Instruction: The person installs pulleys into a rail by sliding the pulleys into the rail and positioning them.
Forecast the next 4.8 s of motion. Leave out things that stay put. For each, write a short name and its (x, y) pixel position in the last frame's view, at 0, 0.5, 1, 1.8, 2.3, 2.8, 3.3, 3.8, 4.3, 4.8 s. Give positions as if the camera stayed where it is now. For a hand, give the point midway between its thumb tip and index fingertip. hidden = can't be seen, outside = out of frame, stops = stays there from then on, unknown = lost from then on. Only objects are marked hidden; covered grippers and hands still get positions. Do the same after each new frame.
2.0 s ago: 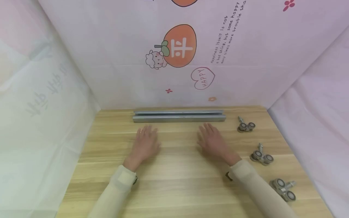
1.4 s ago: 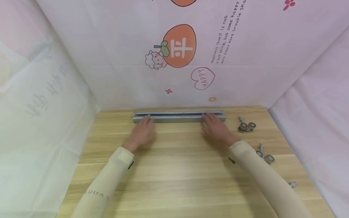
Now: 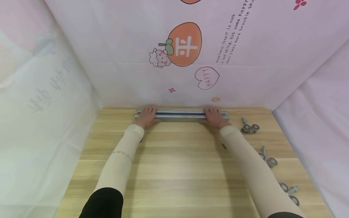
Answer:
silver metal channel rail: (182, 116) (182, 116) (182, 117) (176, 127) (174, 140) (171, 148) (170, 151) stops
left hand: (162, 115) (161, 116) (161, 116) (155, 127) (152, 139) (147, 148) (146, 152) (144, 151) stops
right hand: (205, 117) (206, 118) (205, 119) (202, 130) (202, 142) (199, 151) (198, 153) (198, 153) (199, 153) (213, 129)

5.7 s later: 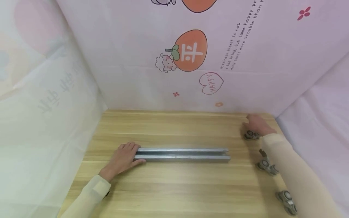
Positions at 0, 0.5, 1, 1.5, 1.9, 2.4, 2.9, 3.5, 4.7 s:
four-wheel metal pulley with bolt: (251, 134) (250, 134) (250, 134) (250, 134) (252, 135) (253, 136) (254, 139) (254, 140) (252, 142)
right hand: (249, 120) (248, 121) (248, 124) (250, 123) (251, 124) (253, 124) (256, 128) (257, 131) (258, 140)

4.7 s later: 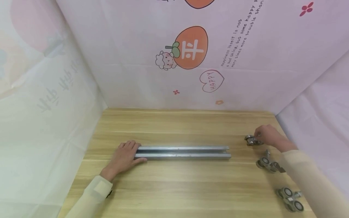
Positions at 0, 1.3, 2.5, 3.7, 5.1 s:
four-wheel metal pulley with bolt: (253, 140) (247, 145) (236, 150) (236, 152) (231, 151)
right hand: (259, 138) (254, 144) (243, 149) (239, 152) (232, 151)

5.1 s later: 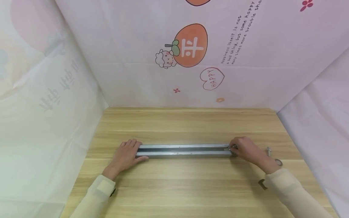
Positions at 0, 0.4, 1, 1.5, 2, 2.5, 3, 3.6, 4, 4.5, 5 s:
four-wheel metal pulley with bolt: (232, 149) (230, 149) (228, 149) (227, 149) (225, 149) (222, 149) (220, 149) (219, 149) (218, 149) (216, 150) (214, 150)
right hand: (233, 149) (232, 149) (231, 150) (229, 149) (227, 149) (224, 148) (223, 149) (222, 150) (221, 150) (219, 149) (217, 149)

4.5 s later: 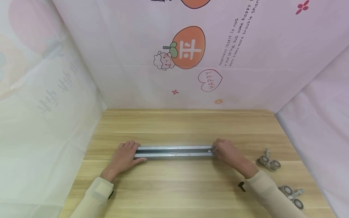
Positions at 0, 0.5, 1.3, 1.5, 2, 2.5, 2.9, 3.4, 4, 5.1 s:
four-wheel metal pulley with bolt: (214, 151) (213, 151) (210, 151) (210, 151) (209, 151) (208, 151) (207, 151) (205, 151) (204, 152) (199, 152)
right hand: (217, 151) (216, 151) (213, 151) (213, 151) (212, 151) (213, 150) (212, 151) (210, 151) (209, 151) (204, 151)

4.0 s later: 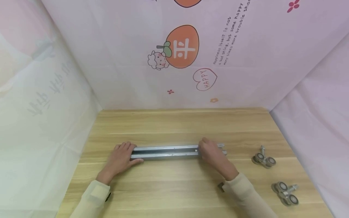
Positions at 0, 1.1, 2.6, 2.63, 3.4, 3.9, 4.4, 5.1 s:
four-wheel metal pulley with bolt: (200, 151) (195, 151) (189, 151) (189, 151) (186, 151) (179, 151) (173, 152) (171, 152)
right hand: (205, 150) (200, 150) (194, 151) (193, 151) (191, 151) (185, 152) (178, 152) (175, 152)

